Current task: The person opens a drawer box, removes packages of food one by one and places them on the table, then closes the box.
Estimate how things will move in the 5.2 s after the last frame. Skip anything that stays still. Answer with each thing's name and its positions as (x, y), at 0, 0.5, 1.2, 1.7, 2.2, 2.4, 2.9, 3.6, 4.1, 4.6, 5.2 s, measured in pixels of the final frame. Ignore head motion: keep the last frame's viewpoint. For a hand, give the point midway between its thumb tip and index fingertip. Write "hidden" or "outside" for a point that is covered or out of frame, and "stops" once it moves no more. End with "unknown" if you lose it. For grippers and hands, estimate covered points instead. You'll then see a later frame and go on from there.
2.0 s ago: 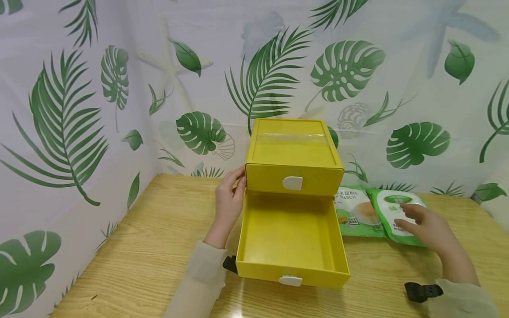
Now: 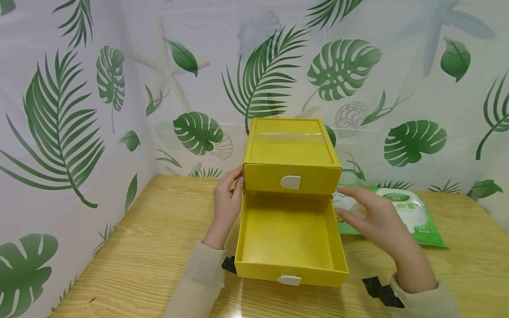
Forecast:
yellow middle drawer with white handle: (289, 240) (289, 240) (289, 240) (290, 239) (290, 239) (290, 239) (290, 237) (291, 232) (292, 226) (290, 222) (289, 216)
right hand: (338, 199) (320, 219) (290, 273) (288, 286) (289, 286) (288, 283) (288, 276) (289, 257) (290, 246) (288, 239) (287, 228)

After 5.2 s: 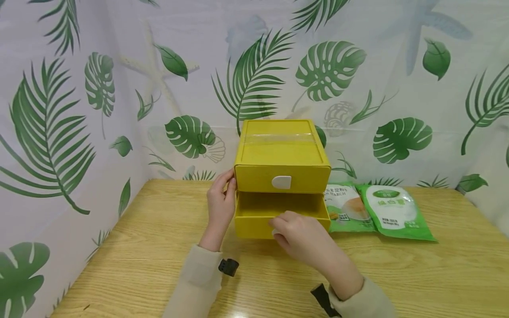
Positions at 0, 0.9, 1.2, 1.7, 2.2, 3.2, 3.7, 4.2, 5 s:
yellow middle drawer with white handle: (281, 216) (279, 210) (279, 209) (279, 206) stops
right hand: (279, 227) (279, 218) (278, 215) (278, 212) (279, 210) (276, 214) (274, 223) (276, 232) (277, 239)

